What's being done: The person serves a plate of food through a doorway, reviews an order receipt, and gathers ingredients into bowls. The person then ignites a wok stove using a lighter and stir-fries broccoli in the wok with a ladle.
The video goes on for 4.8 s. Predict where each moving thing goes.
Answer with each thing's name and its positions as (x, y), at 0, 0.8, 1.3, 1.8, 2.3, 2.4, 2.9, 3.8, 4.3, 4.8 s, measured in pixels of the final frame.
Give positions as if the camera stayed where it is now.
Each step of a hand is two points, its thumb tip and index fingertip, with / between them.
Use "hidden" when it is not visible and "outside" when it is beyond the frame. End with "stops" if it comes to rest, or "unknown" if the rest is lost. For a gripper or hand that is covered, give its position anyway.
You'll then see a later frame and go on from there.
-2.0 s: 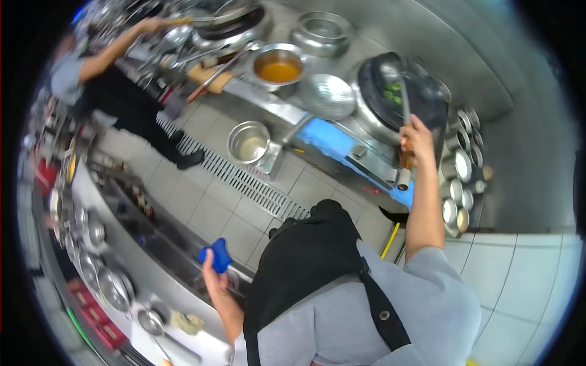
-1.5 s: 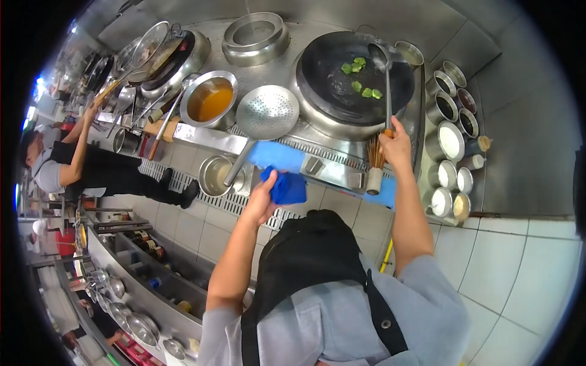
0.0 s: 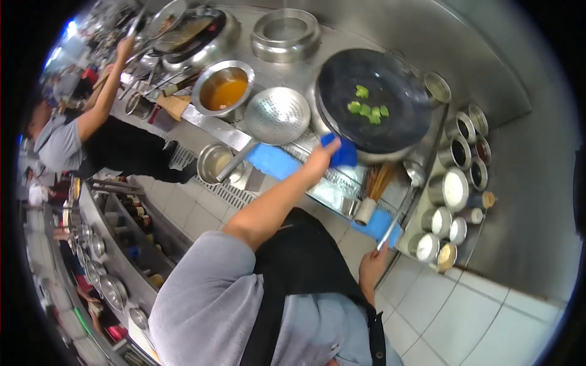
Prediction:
blue cloth: (342, 152) (324, 191) stops
long steel ladle with wooden grip: (400, 212) (396, 224) hidden hidden hidden hidden hidden hidden hidden hidden
left hand: (338, 141)/(341, 145) (254, 242)/(246, 233) (217, 339)/(208, 339) outside outside outside outside outside outside (177, 330)/(177, 333)
right hand: (370, 252)/(386, 239) (297, 238)/(288, 224) (292, 234)/(287, 228) (257, 267)/(252, 263) unknown

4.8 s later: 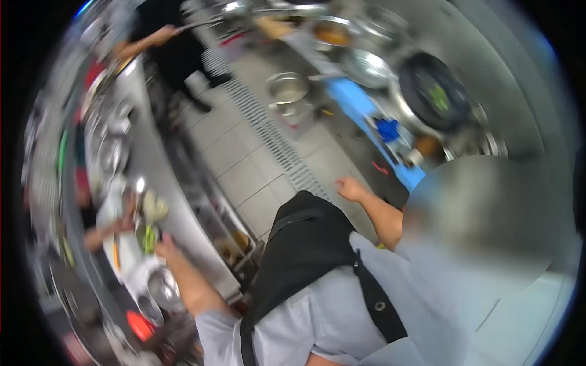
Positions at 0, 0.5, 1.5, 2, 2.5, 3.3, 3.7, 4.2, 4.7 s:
long steel ladle with wooden grip: hidden (435, 179) (462, 148) (456, 127) hidden hidden hidden hidden (439, 164)
small steel bowl for green pepper strips: (148, 238) (250, 116) (425, 55) (340, 97) (203, 167) (145, 231) stops
steel pot of white seasoning: (83, 293) (83, 293) (83, 293) (83, 293) (83, 293) (83, 291) (107, 235) (293, 166) (349, 130)
metal spoon: hidden hidden hidden hidden hidden hidden (97, 263) (283, 157) (363, 121)
left hand: (163, 228)/(160, 233) (234, 133)/(234, 128) (411, 55)/(407, 58) (325, 107)/(324, 109) (205, 185)/(206, 182) (89, 297)/(81, 315) (119, 265)/(104, 278) (279, 187)/(271, 171) (351, 135)/(354, 117)
right hand: (339, 185)/(337, 180) (404, 202)/(409, 201) (435, 184)/(436, 183) (438, 143)/(440, 142) (415, 185)/(417, 188) (234, 181)/(228, 176) (236, 170)/(229, 163) (283, 161)/(282, 151) (373, 123)/(370, 122)

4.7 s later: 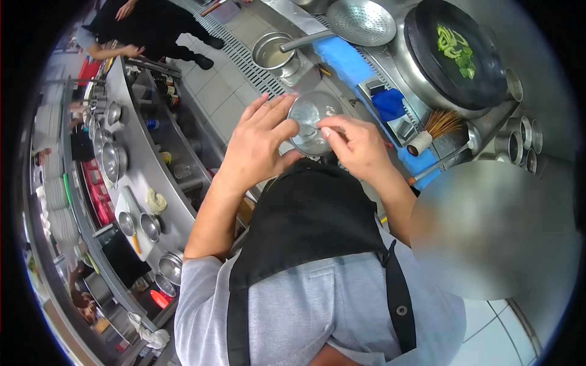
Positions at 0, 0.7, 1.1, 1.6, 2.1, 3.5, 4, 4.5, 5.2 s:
small steel bowl for green pepper strips: (150, 227) (150, 227) (150, 227) (150, 227) (150, 227) (150, 227) (145, 261) hidden hidden
steel pot of white seasoning: (314, 123) (374, 97) (419, 45) (305, 98) (127, 182) (106, 288) stops
metal spoon: (313, 125) (426, 105) (518, 57) (390, 15) hidden hidden (97, 274) hidden hidden
pale yellow rag: (156, 201) (156, 201) (156, 201) (156, 201) (156, 201) (189, 222) (210, 253) (206, 246) (173, 199)
left hand: (294, 149)/(289, 130) (362, 109)/(362, 90) (415, 63)/(403, 38) (300, 114)/(284, 99) (136, 218)/(119, 221) (192, 224)/(188, 225) (215, 256)/(207, 258) (204, 241)/(199, 246) (165, 197)/(163, 200)
right hand: (329, 127)/(327, 125) (401, 111)/(397, 108) (472, 72)/(471, 67) (408, 71)/(406, 70) (229, 102)/(225, 94) (149, 198)/(142, 202) (148, 252)/(146, 252) (193, 177)/(191, 177) (273, 103)/(271, 105)

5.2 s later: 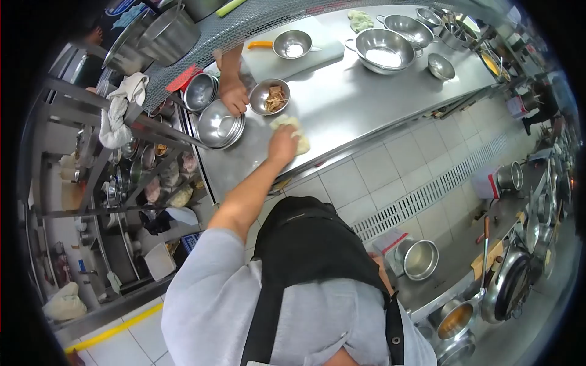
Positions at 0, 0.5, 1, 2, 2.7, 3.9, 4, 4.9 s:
pale yellow rag: (291, 134) (309, 113) stops
steel bowl of sliced meat: (269, 97) (268, 97) (241, 185) (143, 214) (134, 195) (129, 205) (131, 205) (139, 194)
steel bowl of pale green gourd chunks: hidden hidden (120, 180) (120, 180) (120, 180) (123, 170) (122, 169) (204, 180)
left hand: (295, 135)/(292, 128) (262, 107)/(264, 112) (232, 195)/(231, 199) (146, 226)/(147, 229) (135, 202)/(135, 204) (129, 212)/(130, 215) (130, 212)/(131, 214) (134, 199)/(134, 200)
right hand: (362, 254)/(362, 249) (367, 244)/(366, 245) (340, 217)/(341, 218) (149, 151)/(149, 146) (150, 146)/(154, 142) (123, 162)/(125, 160) (123, 162)/(124, 162) (211, 188)/(214, 187)

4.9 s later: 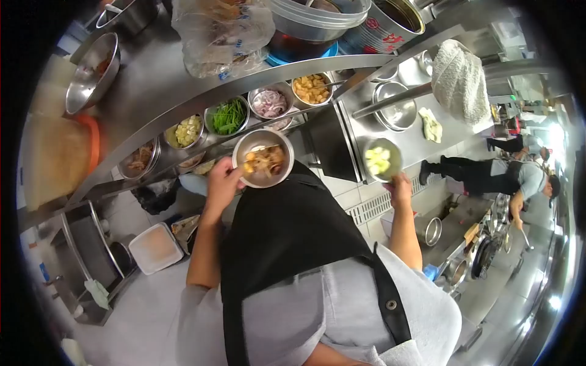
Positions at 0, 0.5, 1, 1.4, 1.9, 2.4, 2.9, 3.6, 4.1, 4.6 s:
steel bowl of sliced meat: (263, 158) (362, 163) (387, 151) (384, 155) stops
steel bowl of pale green gourd chunks: (382, 159) (411, 142) stops
steel bowl of garlic pieces: (185, 130) (185, 130) (185, 130) (183, 130) (167, 150) (258, 115) (265, 102) stops
steel bowl of chopped shallots: (270, 101) (270, 101) (270, 101) (270, 101) (240, 107) (222, 118) stops
steel bowl of chopped green stalks: (227, 116) (227, 116) (227, 116) (227, 116) (227, 116) (227, 116) (172, 126) (187, 135) stops
left hand: (239, 165)/(238, 168) (346, 158)/(338, 157) (266, 120)/(255, 105) (191, 145)/(185, 142) (174, 172)/(171, 170) (250, 149)/(251, 142) (195, 127)/(176, 118) (221, 152)/(211, 141) (280, 167)/(278, 158) (341, 179)/(334, 174)
right hand: (391, 170)/(388, 168) (384, 166)/(380, 167) (397, 162)/(393, 169) (318, 144)/(317, 129) (237, 137)/(230, 124) (274, 119)/(278, 100) (295, 99)/(294, 87) (262, 96)/(261, 95) (351, 131)/(350, 130) (399, 153)/(400, 146)

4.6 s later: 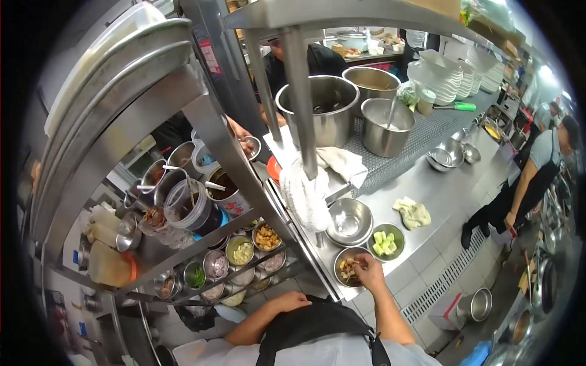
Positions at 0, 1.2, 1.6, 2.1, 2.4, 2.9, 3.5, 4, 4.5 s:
pale yellow rag: (413, 212) (413, 212) (413, 212) (416, 213) (414, 211) (428, 231) stops
left hand: (306, 301)/(304, 298) (309, 303)/(311, 305) (343, 280)/(341, 285) (342, 284)/(342, 286) (351, 286)/(350, 286) (361, 301)/(360, 295) (386, 350)/(386, 346) outside (435, 326)/(432, 324)
right hand: (354, 264)/(355, 256) (410, 322)/(410, 320) (422, 281)/(420, 281) (417, 223)/(417, 212) (415, 220)/(412, 211) (399, 318)/(404, 315) outside outside outside

